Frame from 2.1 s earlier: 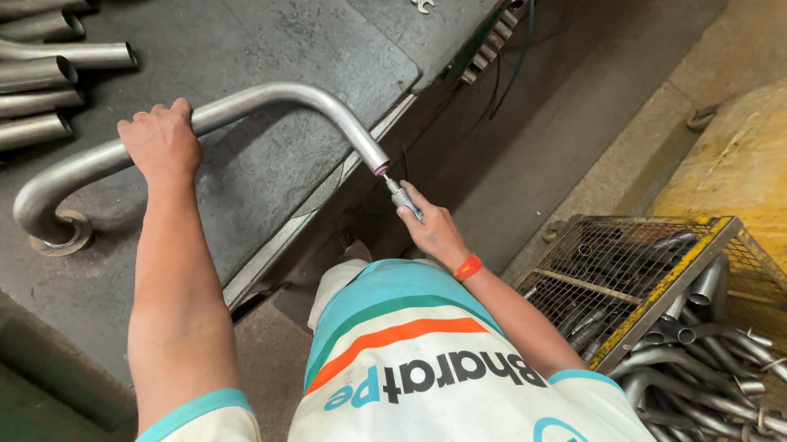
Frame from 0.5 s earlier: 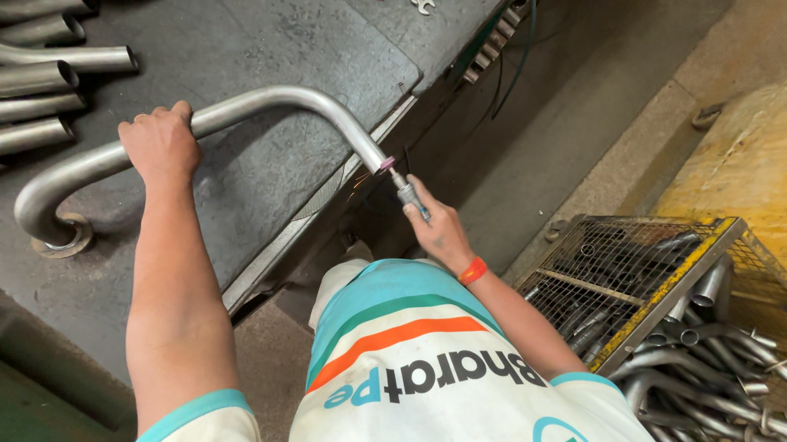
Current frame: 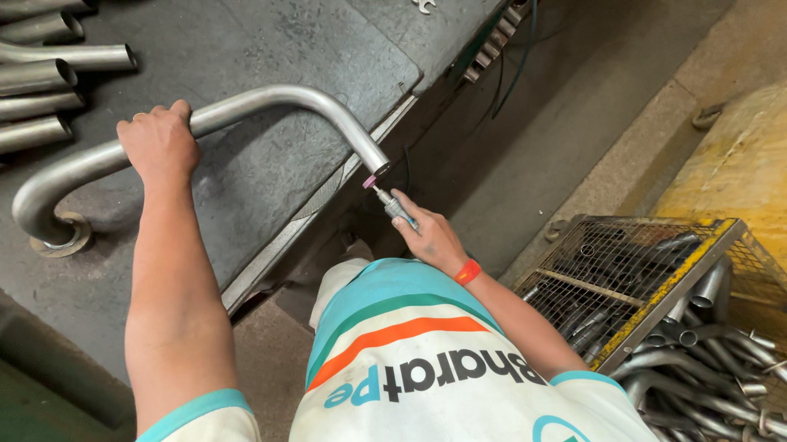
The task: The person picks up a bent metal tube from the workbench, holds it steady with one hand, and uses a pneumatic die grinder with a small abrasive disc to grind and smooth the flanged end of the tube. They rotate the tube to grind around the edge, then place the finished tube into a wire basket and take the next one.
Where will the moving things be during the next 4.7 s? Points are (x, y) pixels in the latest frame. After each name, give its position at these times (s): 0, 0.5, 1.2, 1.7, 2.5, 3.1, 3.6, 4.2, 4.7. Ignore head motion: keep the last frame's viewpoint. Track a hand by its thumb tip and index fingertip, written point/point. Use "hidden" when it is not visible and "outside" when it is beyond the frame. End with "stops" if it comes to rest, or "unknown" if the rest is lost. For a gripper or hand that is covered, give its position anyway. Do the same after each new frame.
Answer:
bent steel tube with flange: (209, 118) (208, 118) (208, 118) (208, 118) (208, 118) (209, 118) (208, 119) (204, 128) (208, 137)
pneumatic die grinder with pink disc: (396, 210) (400, 206) (397, 208) (412, 195) (405, 202) (408, 198) (417, 193) (360, 50) (327, 25)
left hand: (173, 134)/(178, 129) (173, 133)/(178, 126) (173, 134)/(178, 128) (174, 133)/(178, 127) (174, 132)/(179, 126) (174, 133)/(178, 128) (175, 134)/(178, 130) (180, 134)/(184, 132) (184, 152)/(185, 151)
right hand: (398, 221)/(396, 189) (400, 214)/(402, 188) (399, 216)/(398, 188) (411, 203)/(416, 177) (404, 208)/(407, 183) (407, 206)/(411, 180) (416, 201)/(418, 175) (361, 72)/(378, 35) (351, 168)/(370, 139)

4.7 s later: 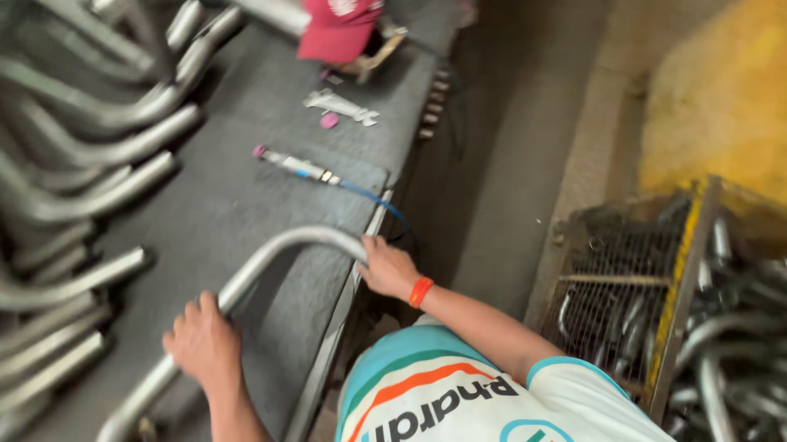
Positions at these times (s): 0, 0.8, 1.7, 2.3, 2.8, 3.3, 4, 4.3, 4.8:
bent steel tube with flange: (230, 296) (568, 295) outside outside outside outside outside hidden hidden
left hand: (212, 317)/(213, 316) (521, 280)/(543, 268) (457, 293)/(465, 269) (421, 295)/(418, 273) (398, 295)/(399, 283) (416, 291)/(414, 274) (432, 262)/(434, 247) (393, 261)/(395, 242) (217, 281)/(192, 267)
right hand: (358, 268)/(365, 237) (557, 372)/(562, 364) outside outside outside outside (617, 367)/(641, 364) (510, 291)/(523, 271) (353, 205)/(358, 165)

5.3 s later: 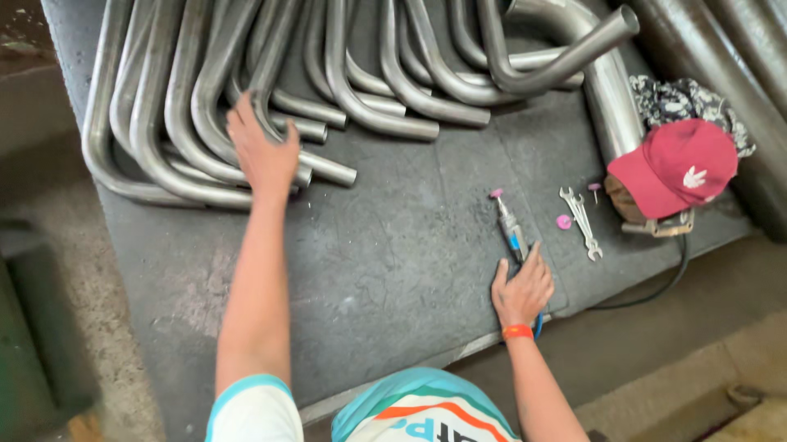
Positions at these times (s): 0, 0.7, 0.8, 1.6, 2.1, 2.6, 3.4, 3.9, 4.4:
pneumatic die grinder with pink disc: (512, 231) (512, 231) (512, 231) (533, 285) (536, 390) (538, 420) (522, 418) stops
bent steel tube with flange: (277, 49) (292, 29) (293, 30) (309, 239) (354, 232) (360, 238) (361, 228) stops
left hand: (291, 123)/(248, 92) (298, 92)/(276, 81) (300, 92)/(284, 78) (245, 281)/(239, 238) (325, 237)/(324, 230) (320, 233)/(323, 237) (313, 229)/(324, 228) stops
right hand: (504, 261)/(540, 244) (503, 262)/(536, 245) (503, 263)/(533, 244) (519, 298)/(542, 293) (542, 387)/(521, 377) (519, 417)/(538, 394) (496, 411)/(524, 396) (502, 411)/(526, 391) (504, 410)/(523, 391)

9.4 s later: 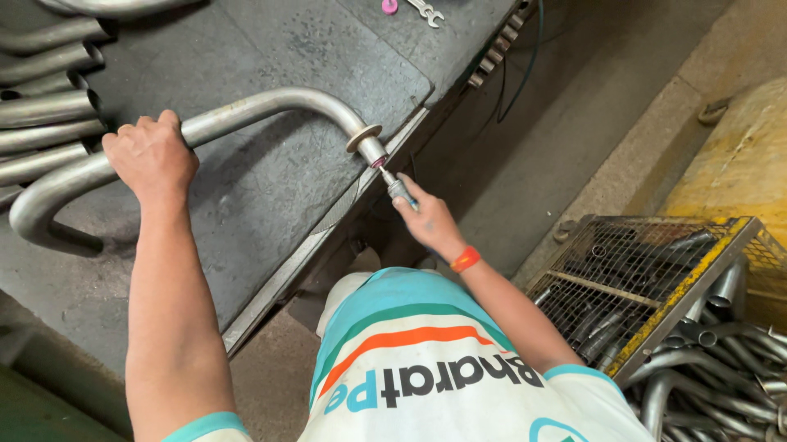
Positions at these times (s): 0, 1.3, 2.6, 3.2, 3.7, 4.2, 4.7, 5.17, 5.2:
right hand: (396, 201)/(401, 173) (398, 214)/(401, 182) (408, 191)/(415, 165) (401, 195)/(406, 163) (391, 210)/(391, 181) (405, 193)/(410, 168) (408, 192)/(413, 166) (394, 205)/(395, 175) (396, 203)/(398, 173)

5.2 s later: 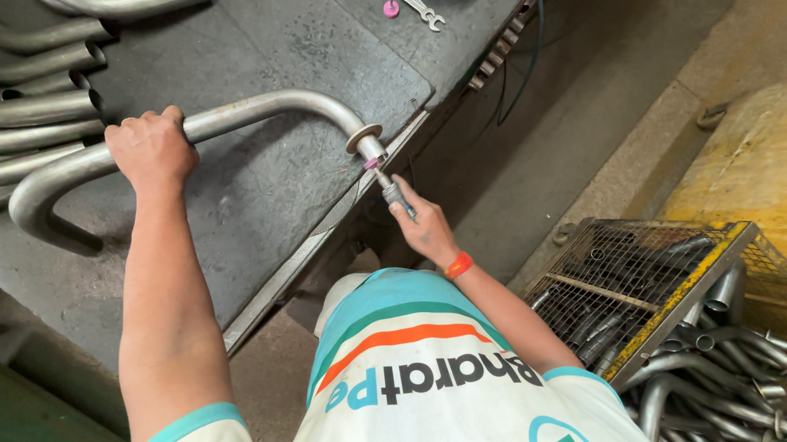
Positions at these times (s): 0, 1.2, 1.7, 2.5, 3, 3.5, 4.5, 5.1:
pneumatic die grinder with pink disc: (395, 196) (393, 173) (388, 174) (388, 175) (393, 171) (389, 175) (392, 174) (393, 182)
right hand: (395, 205)/(397, 175) (386, 174)/(389, 172) (385, 178)/(385, 178) (387, 180)/(385, 177) (388, 175)/(386, 174) (386, 177)/(391, 166) (386, 174)/(390, 163) (392, 172)/(384, 177)

